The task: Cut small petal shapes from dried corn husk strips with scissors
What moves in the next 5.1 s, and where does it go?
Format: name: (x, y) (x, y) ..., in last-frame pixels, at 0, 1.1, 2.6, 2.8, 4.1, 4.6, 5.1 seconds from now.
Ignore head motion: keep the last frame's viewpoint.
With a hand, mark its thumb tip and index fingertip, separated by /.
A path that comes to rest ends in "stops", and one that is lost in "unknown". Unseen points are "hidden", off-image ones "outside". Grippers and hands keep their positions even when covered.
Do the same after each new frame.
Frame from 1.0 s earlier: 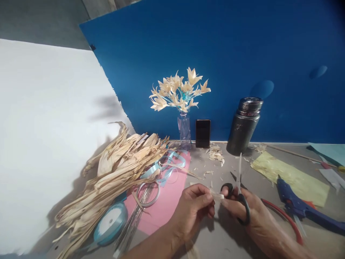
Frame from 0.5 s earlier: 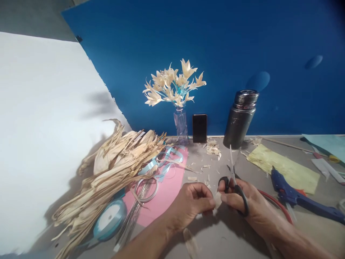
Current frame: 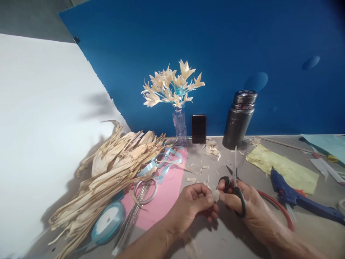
black-handled scissors: (234, 183) (233, 184) (210, 205) (210, 204) hidden (224, 188) (218, 208)
small corn husk petal piece: (216, 196) (215, 199) (196, 182) (195, 182) (197, 183) (203, 188) (201, 191)
left hand: (218, 199)/(212, 201) (218, 200)/(212, 203) (198, 186)/(194, 187) (198, 186)/(194, 186) (201, 185)/(194, 191) (205, 189)/(199, 191) (200, 194)/(197, 196)
right hand: (219, 194)/(219, 191) (218, 197)/(219, 195) (203, 221)/(228, 234) (203, 224)/(228, 235) unknown

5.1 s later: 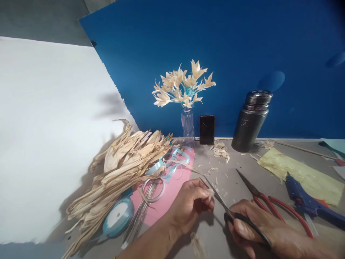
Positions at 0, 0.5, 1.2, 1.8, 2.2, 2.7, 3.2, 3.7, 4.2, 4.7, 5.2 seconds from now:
black-handled scissors: (229, 212) (229, 213) (229, 214) (229, 210) (228, 213) (229, 214) (241, 190) (237, 191) (248, 188) (241, 190) (228, 198)
small corn husk petal piece: (210, 193) (209, 194) (209, 192) (206, 186) (205, 186) (204, 184) (219, 198) (212, 187) (222, 197) (225, 206) (216, 189)
left hand: (210, 195)/(206, 197) (209, 197)/(208, 196) (209, 195)/(207, 196) (205, 184)/(200, 188) (204, 186)/(200, 188) (204, 186)/(201, 188) (222, 198)/(214, 201) (212, 187)/(206, 190) (223, 197)/(214, 196) (229, 205)/(220, 207) (217, 190)/(210, 193)
right hand: (231, 223)/(249, 250) (232, 228)/(253, 253) (230, 228)/(252, 250) (225, 223)/(254, 244) (226, 232)/(254, 247) (227, 234)/(257, 246) (227, 206)/(228, 204) (225, 209)/(230, 213) (228, 198)/(229, 197) (226, 205)/(229, 203) (221, 209)/(233, 233)

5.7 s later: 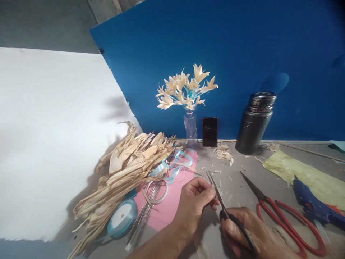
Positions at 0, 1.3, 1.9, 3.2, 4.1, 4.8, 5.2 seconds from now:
black-handled scissors: (224, 209) (228, 207) (227, 208) (244, 192) (236, 195) (226, 212) (226, 210)
small corn husk petal piece: (213, 190) (216, 189) (215, 189) (227, 205) (221, 193) (211, 189) (211, 189)
left hand: (217, 190)/(211, 193) (220, 192)/(213, 189) (219, 191)/(212, 189) (233, 209)/(224, 194) (220, 194)/(216, 199) (213, 191)/(212, 195) (213, 193)/(211, 195)
right hand: (220, 222)/(236, 251) (218, 218)/(236, 242) (218, 219)/(237, 241) (231, 202)/(230, 201) (223, 204)/(232, 216) (219, 225)/(242, 247) (222, 226)/(243, 249)

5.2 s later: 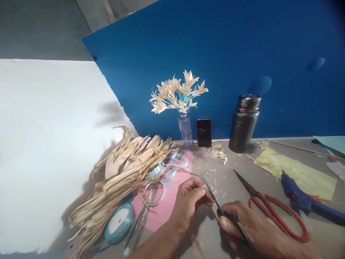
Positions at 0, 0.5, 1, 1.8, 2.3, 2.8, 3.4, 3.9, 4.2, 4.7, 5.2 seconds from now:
black-handled scissors: (219, 207) (222, 207) (233, 192) (226, 211) (229, 215) (229, 211) (222, 210) (223, 212) (231, 192) (242, 188) (243, 189)
small corn husk petal piece: (204, 188) (204, 188) (221, 206) (209, 197) (208, 197) (211, 196) (203, 189) (204, 190) (209, 191) (219, 194) (223, 199)
left hand: (206, 191)/(205, 194) (207, 189)/(204, 193) (225, 206)/(217, 208) (208, 198)/(206, 197) (207, 200)/(207, 198) (208, 196)/(205, 195) (202, 190)/(200, 190) (202, 191)/(201, 192) (209, 190)/(205, 191) (213, 189)/(214, 198) (219, 199)/(211, 204)
right hand: (214, 221)/(235, 242) (214, 217)/(238, 238) (222, 206)/(225, 205) (227, 232)/(246, 239) (237, 241)/(253, 245) (230, 231)/(248, 236) (218, 227)/(240, 244) (219, 231)/(241, 244) (218, 207)/(223, 209) (227, 195)/(229, 198) (225, 201)/(229, 199)

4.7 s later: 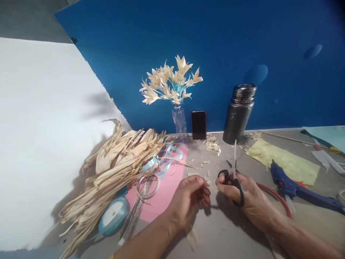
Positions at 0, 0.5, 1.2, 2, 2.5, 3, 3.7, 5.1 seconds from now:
black-handled scissors: (234, 178) (235, 179) (239, 174) (255, 151) (255, 149) (242, 167) (222, 191) (221, 189)
small corn husk petal piece: (212, 184) (215, 189) (223, 192) (216, 151) hidden hidden hidden hidden
short corn husk strip: (192, 238) (192, 238) (192, 238) hidden hidden (190, 232) outside outside
left hand: (206, 180)/(207, 188) (211, 189)/(203, 195) (216, 193)/(209, 197) (218, 149)/(213, 155) (203, 144)/(203, 146) (188, 243)/(185, 225) outside outside
right hand: (219, 185)/(221, 188) (217, 191)/(221, 188) (225, 191)/(229, 191) (241, 156)/(241, 160) (241, 151)/(241, 158) unknown

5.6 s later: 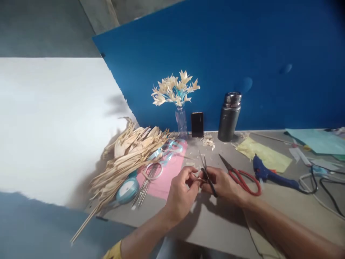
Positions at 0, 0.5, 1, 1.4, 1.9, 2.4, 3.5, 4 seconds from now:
black-handled scissors: (206, 175) (215, 164) (214, 163) (217, 158) (205, 169) (218, 161) (204, 168) (205, 169)
short corn husk strip: (197, 175) (208, 170) (207, 169) (200, 158) (195, 155) (206, 165) (195, 152) (196, 152)
left hand: (197, 180)/(197, 174) (204, 169)/(205, 174) (207, 167)/(202, 175) (201, 157)/(198, 166) (197, 153)/(197, 160) (208, 165)/(205, 168) (198, 154)/(194, 159) (197, 154)/(194, 158)
right hand: (200, 185)/(202, 183) (211, 168)/(212, 169) (211, 169)/(212, 169) (210, 164)/(212, 168) (197, 172)/(211, 186) (210, 165)/(211, 163) (199, 173)/(206, 185) (197, 174)/(211, 186)

